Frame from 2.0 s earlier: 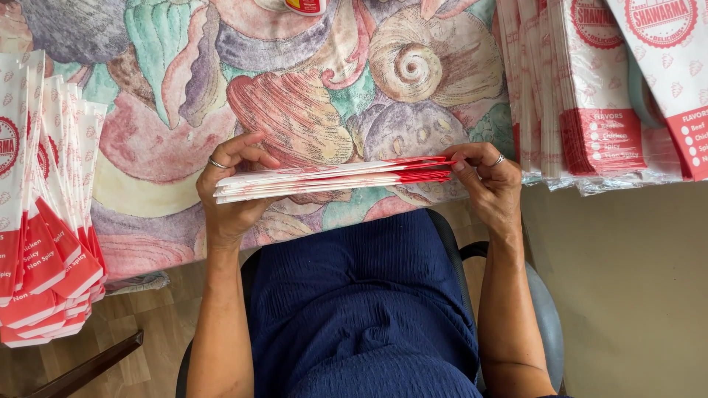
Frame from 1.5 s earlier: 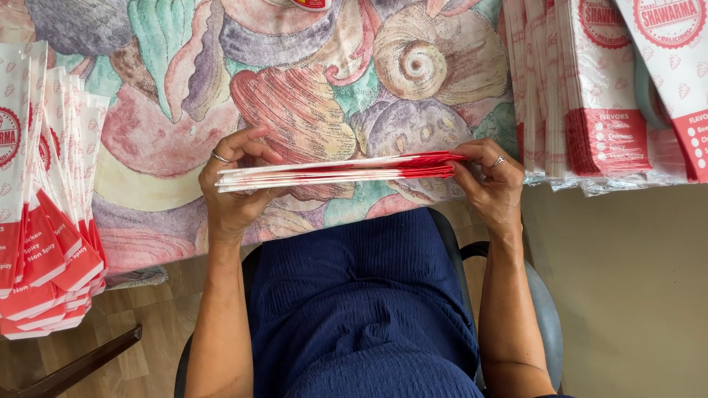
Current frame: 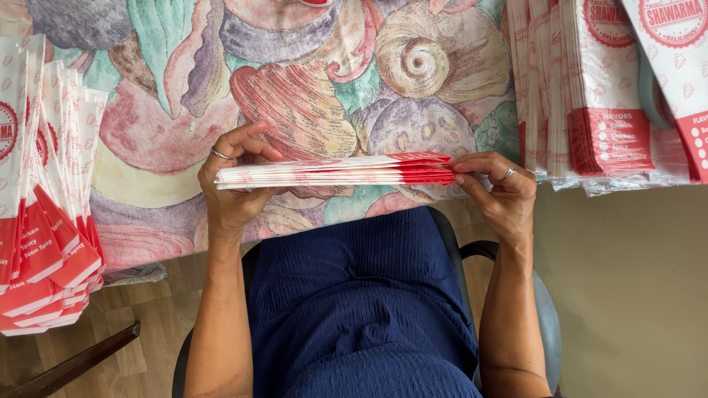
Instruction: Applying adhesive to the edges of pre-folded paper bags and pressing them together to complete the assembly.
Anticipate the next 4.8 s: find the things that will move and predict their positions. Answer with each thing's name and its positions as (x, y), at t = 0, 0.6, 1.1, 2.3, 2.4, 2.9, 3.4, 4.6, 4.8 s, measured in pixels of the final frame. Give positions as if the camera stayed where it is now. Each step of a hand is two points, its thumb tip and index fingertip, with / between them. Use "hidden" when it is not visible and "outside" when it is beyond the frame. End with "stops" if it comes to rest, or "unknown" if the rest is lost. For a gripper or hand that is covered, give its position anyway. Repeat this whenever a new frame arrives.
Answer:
right hand: (449, 172)/(453, 171) (460, 172)/(461, 175) (445, 168)/(450, 167) (449, 169)/(453, 165) (452, 174)/(455, 173) (448, 172)/(454, 172) (450, 176)/(452, 176) (448, 170)/(466, 157) (436, 176)/(448, 172)

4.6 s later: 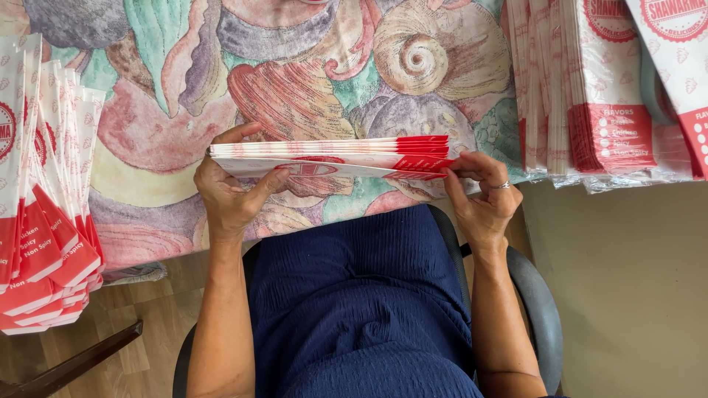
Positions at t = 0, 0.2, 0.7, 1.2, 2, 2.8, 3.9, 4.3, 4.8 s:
stack of red and white shawarma paper bags: (331, 156) (330, 159) (330, 165) (331, 168) (330, 169) (330, 169) (293, 278) (239, 336) (371, 287)
left hand: (288, 169)/(253, 126) (289, 171)/(254, 127) (290, 170)/(258, 132) (290, 170)/(261, 129) (289, 170)/(258, 130) (288, 171)/(255, 130) (443, 287)/(419, 310) (228, 316)/(255, 302) (367, 270)/(359, 265)
right hand: (446, 167)/(465, 154) (435, 173)/(447, 169) (424, 176)/(450, 133) (415, 174)/(441, 135) (445, 159)/(445, 149) (434, 171)/(444, 157) (449, 288)/(462, 290) (475, 278)/(499, 248) (380, 280)/(395, 269)

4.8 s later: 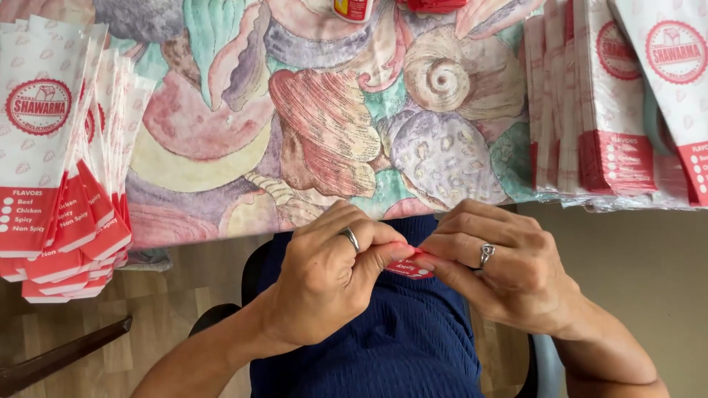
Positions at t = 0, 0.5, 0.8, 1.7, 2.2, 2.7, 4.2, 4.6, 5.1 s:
stack of red and white shawarma paper bags: (407, 265) (404, 247) (419, 234) (423, 221) (351, 175) (359, 185) (121, 120) (135, 132) (135, 132)
red and white shawarma paper bag: hidden hidden hidden hidden hidden hidden (159, 121) (304, 117) (330, 114)
left hand: (408, 248)/(398, 245) (394, 222)/(393, 218) (420, 229)/(406, 223) (363, 247)/(372, 187) (313, 180)/(277, 129) (321, 182)/(295, 146) (203, 167)/(179, 127) (306, 181)/(309, 133) (362, 215)/(365, 204)
right hand: (414, 261)/(428, 252) (427, 246)/(431, 239) (426, 238)/(429, 229) (508, 204)/(518, 183) (443, 186)/(454, 151) (419, 199)/(438, 176) (540, 117)/(551, 90) (339, 201)/(333, 177) (373, 208)/(371, 197)

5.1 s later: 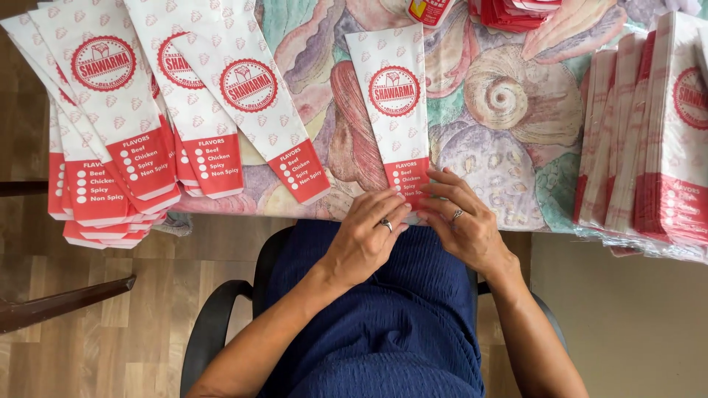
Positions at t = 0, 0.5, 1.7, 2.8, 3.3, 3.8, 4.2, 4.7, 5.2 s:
red and white shawarma paper bag: (396, 111) (415, 115) (428, 119) (550, 130) stops
red and white shawarma paper bag: (259, 106) (259, 106) (259, 106) (396, 119) (398, 117) (398, 117) (447, 123) (508, 128) (514, 126)
left hand: (404, 217)/(409, 206) (403, 219)/(401, 214) (371, 196)/(391, 193) (391, 222)/(392, 216) (390, 211)/(389, 209) (378, 209)/(393, 198) (420, 216)/(445, 195) (478, 217)/(498, 198) (461, 205)/(492, 183)
right hand: (416, 211)/(417, 200) (417, 218)/(419, 214) (422, 208)/(421, 192) (398, 224)/(404, 216) (400, 212)/(406, 214) (411, 211)/(411, 209) (537, 213)/(543, 198) (535, 214)/(542, 201) (539, 217)/(548, 204)

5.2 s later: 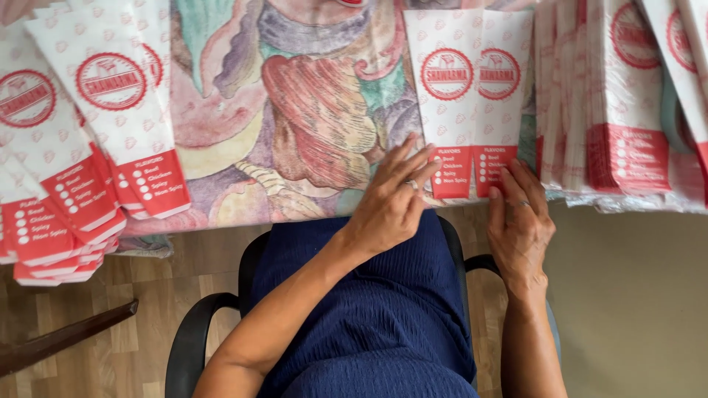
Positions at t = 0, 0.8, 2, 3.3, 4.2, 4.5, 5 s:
red and white shawarma paper bag: (122, 105) (324, 102) (326, 106) (404, 97) stops
red and white shawarma paper bag: hidden (220, 109) (220, 109) (220, 109) (350, 102) stops
left hand: (413, 187)/(439, 160) (343, 172)/(339, 142) (340, 199)/(334, 199) (398, 199)/(408, 165) (355, 181)/(360, 144) (356, 195)/(357, 179) (353, 211)/(349, 206)
right hand: (496, 187)/(503, 172) (363, 202)/(360, 185) (350, 200)/(357, 200) (443, 191)/(448, 175) (403, 200)/(403, 184) (393, 202)/(393, 186) (359, 209)/(363, 203)

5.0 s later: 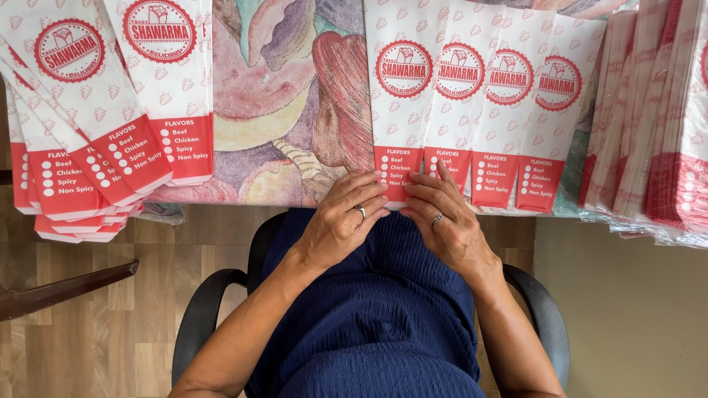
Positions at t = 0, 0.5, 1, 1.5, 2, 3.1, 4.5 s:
red and white shawarma paper bag: (167, 60) (167, 60) (167, 60) (226, 74) (347, 78) (347, 92) (352, 90)
red and white shawarma paper bag: hidden hidden hidden (160, 60) (160, 60) (160, 60) (303, 80)
left hand: (391, 208)/(388, 201) (391, 192)/(385, 196) (377, 194)/(387, 191) (309, 162)/(279, 125) (356, 176)/(367, 135) (340, 198)/(339, 197) (308, 178)/(317, 137)
right hand: (400, 207)/(404, 201) (401, 195)/(407, 197) (407, 198)/(402, 192) (408, 198)/(397, 189) (412, 200)/(396, 186) (353, 201)/(359, 199) (367, 198)/(351, 184)

